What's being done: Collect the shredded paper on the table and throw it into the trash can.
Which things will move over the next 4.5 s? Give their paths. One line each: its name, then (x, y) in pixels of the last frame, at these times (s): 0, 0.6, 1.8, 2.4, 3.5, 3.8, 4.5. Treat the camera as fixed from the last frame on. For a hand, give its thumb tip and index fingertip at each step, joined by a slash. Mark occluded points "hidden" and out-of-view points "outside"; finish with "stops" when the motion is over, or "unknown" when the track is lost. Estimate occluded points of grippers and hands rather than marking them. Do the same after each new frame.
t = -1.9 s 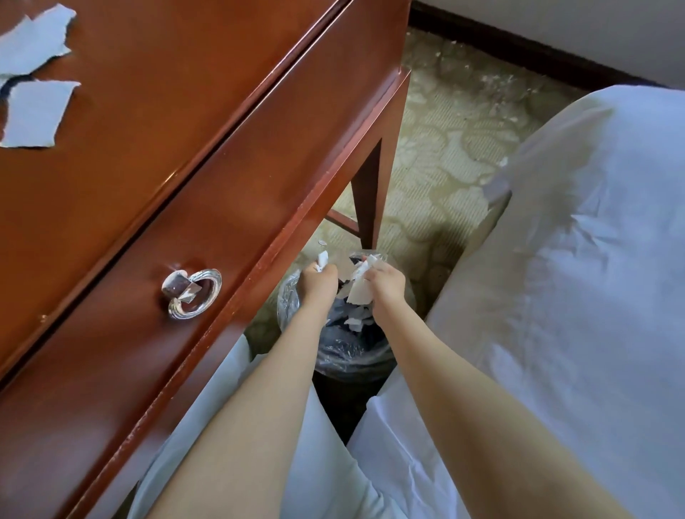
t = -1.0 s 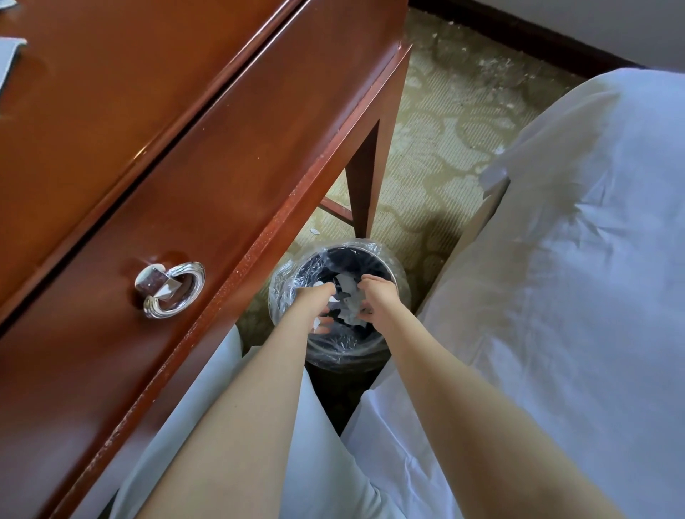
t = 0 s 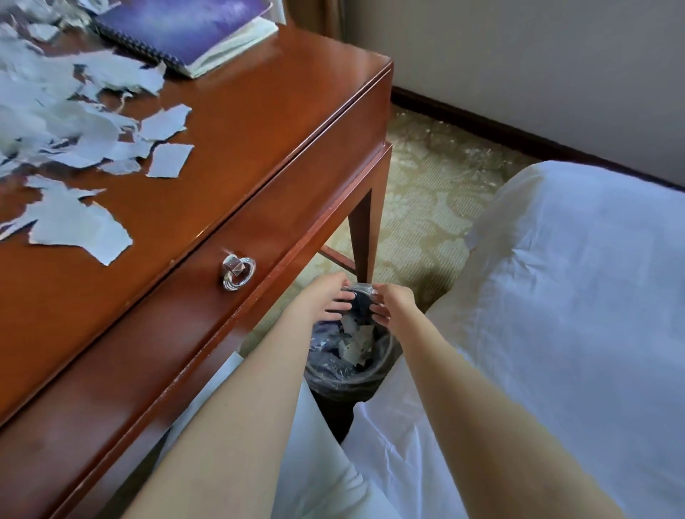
bunch of torn white paper scraps: (43, 112) (43, 112) (92, 128) (124, 120) (49, 77) (54, 67) (91, 76)
left hand: (346, 279)/(354, 286) (321, 163)/(339, 160) (42, 129)/(6, 110) (58, 124)/(45, 107) outside outside outside/(35, 7)
right hand: (371, 287)/(366, 290) (367, 196)/(358, 192) (70, 122)/(73, 110) (104, 106)/(91, 83) (54, 75)/(12, 62) outside outside

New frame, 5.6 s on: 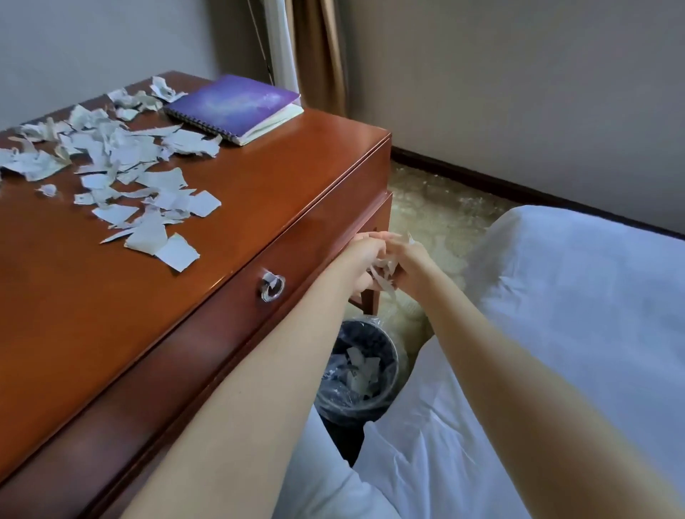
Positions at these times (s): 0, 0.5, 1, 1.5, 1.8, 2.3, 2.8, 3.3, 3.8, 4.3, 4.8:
bunch of torn white paper scraps: (384, 270) (367, 315) (366, 340) (357, 355) (366, 363) (356, 369) stops
bunch of torn white paper scraps: (158, 198) (158, 198) (158, 198) (158, 198) (158, 198) (158, 198) (158, 198) (158, 198) (165, 218) (168, 217) (156, 201)
left hand: (376, 262)/(385, 241) (364, 303)/(366, 289) (360, 317)/(364, 312) (347, 328)/(356, 331) (349, 336)/(348, 335) (352, 317)/(358, 324) (358, 239)/(376, 236) (154, 164)/(183, 153) (165, 225)/(127, 199) (144, 228)/(125, 217) (116, 200)/(130, 190)
right hand: (380, 244)/(373, 243) (365, 298)/(357, 292) (365, 324)/(366, 321) (358, 331)/(361, 335) (361, 336)/(371, 342) (370, 327)/(369, 329) (381, 256)/(376, 255) (239, 183)/(231, 172) (178, 262)/(186, 235) (153, 233)/(169, 211) (156, 214)/(173, 215)

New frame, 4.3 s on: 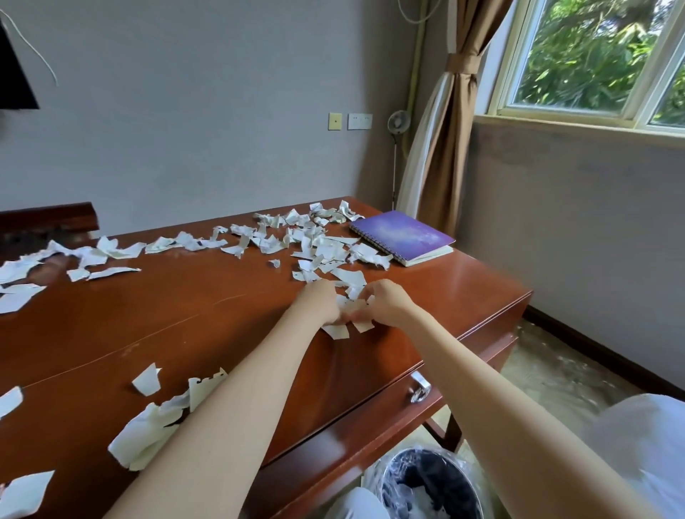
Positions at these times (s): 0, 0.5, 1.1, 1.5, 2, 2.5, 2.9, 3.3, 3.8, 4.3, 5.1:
bunch of torn white paper scraps: (348, 305) (341, 291) (334, 271) (338, 274) (336, 273) (333, 267) (355, 254) (339, 256) (352, 255) (355, 248) (348, 256)
left hand: (339, 310)/(323, 296) (325, 284)/(331, 279) (322, 268)/(322, 273) (325, 272)/(334, 270) (326, 261)/(335, 254) (313, 260)/(308, 239) (294, 261)/(289, 245) (332, 260)/(316, 240) (341, 260)/(339, 247) (330, 249)/(332, 239) (341, 260)/(342, 260)
right hand: (345, 315)/(355, 302) (348, 302)/(353, 305) (342, 279)/(345, 279) (344, 278)/(346, 279) (329, 266)/(326, 263) (323, 272)/(332, 252) (353, 254)/(338, 251) (347, 262)/(357, 253) (370, 250)/(366, 241) (377, 256)/(368, 253) (346, 256)/(350, 262)

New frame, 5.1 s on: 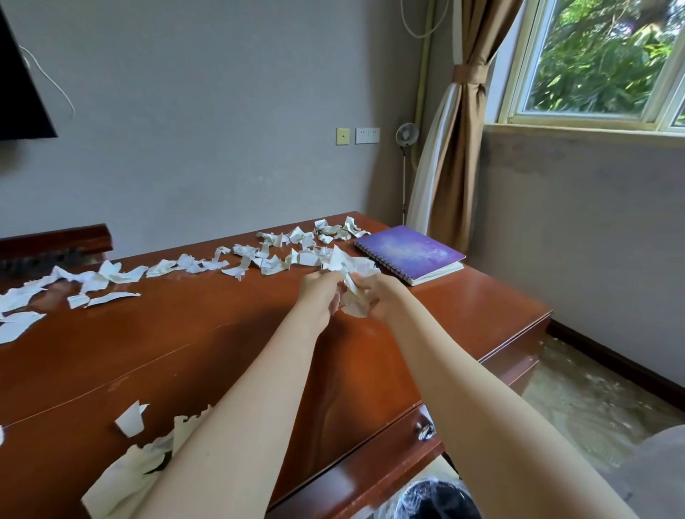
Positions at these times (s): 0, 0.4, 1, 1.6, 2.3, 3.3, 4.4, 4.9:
bunch of torn white paper scraps: (350, 277) (356, 272) (430, 282) (538, 366) (503, 445) outside outside outside
left hand: (341, 282)/(342, 283) (345, 251)/(354, 267) (410, 272)/(420, 278) (539, 362)/(544, 375) (505, 440)/(504, 431) (447, 497)/(443, 493) (446, 495)/(439, 499) (496, 459)/(502, 458)
right hand: (347, 277)/(353, 283) (355, 276)/(362, 276) (429, 287)/(426, 284) (539, 380)/(539, 380) (506, 450)/(493, 437) outside/(454, 514) outside (516, 487)/(506, 483)

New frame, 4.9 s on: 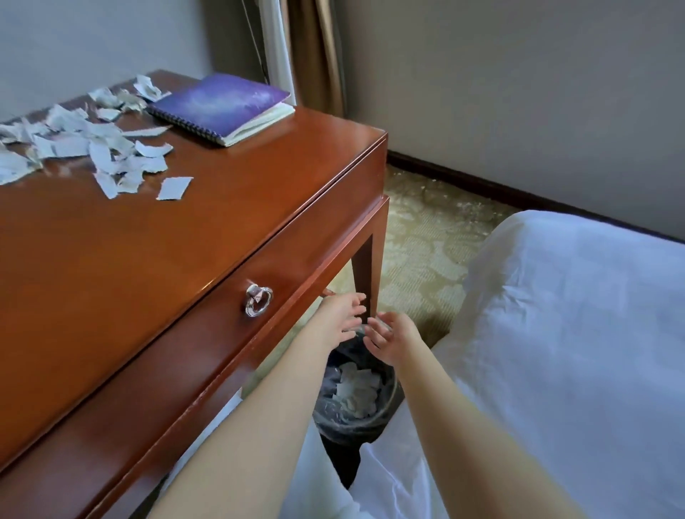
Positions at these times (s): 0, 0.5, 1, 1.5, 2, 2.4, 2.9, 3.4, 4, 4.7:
bunch of torn white paper scraps: (120, 157) (120, 157) (120, 157) (120, 157) (122, 155) (107, 149) (94, 145) (79, 134) (70, 143) (86, 151)
left hand: (354, 301)/(364, 298) (310, 166)/(332, 163) (98, 171)/(121, 158) (72, 175)/(71, 153) (145, 186)/(81, 137) (126, 180)/(46, 112) (122, 180)/(93, 136) (65, 126)/(48, 105) (52, 139)/(59, 128) (10, 131)/(54, 138)
right hand: (378, 316)/(371, 316) (364, 221)/(354, 212) (195, 161)/(187, 155) (166, 193)/(173, 170) (148, 163)/(149, 163) (121, 178)/(126, 112) (86, 164)/(93, 121) (98, 150)/(90, 129) (66, 146)/(65, 140) (85, 114)/(104, 130)

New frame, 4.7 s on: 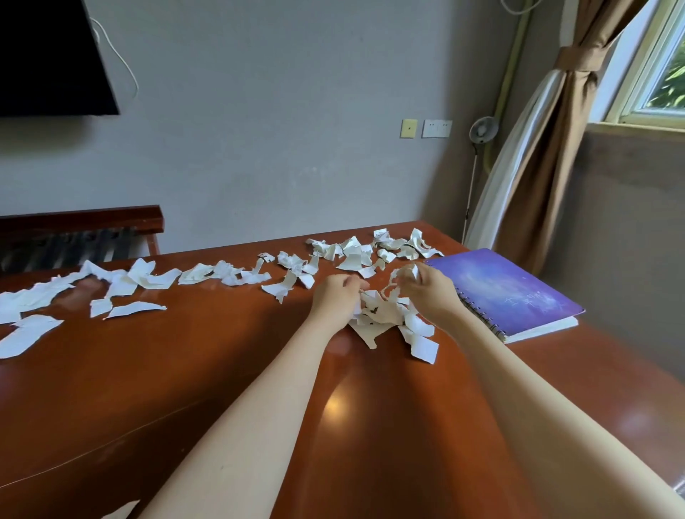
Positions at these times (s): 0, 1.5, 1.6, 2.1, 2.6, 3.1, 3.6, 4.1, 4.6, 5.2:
bunch of torn white paper scraps: (385, 302) (404, 312) (406, 310) (415, 300) (435, 323) (486, 340) outside outside outside outside
left hand: (351, 274)/(368, 283) (385, 311)/(386, 297) (381, 309)/(387, 298) (389, 287)/(396, 289) (399, 297)/(411, 294) (442, 316)/(467, 303) (568, 371)/(602, 374) outside outside outside
right hand: (401, 275)/(402, 286) (417, 309)/(401, 300) (421, 309)/(401, 295) (427, 301)/(428, 300) (426, 315)/(430, 312) (458, 318)/(459, 322) (591, 378)/(594, 378) outside outside outside

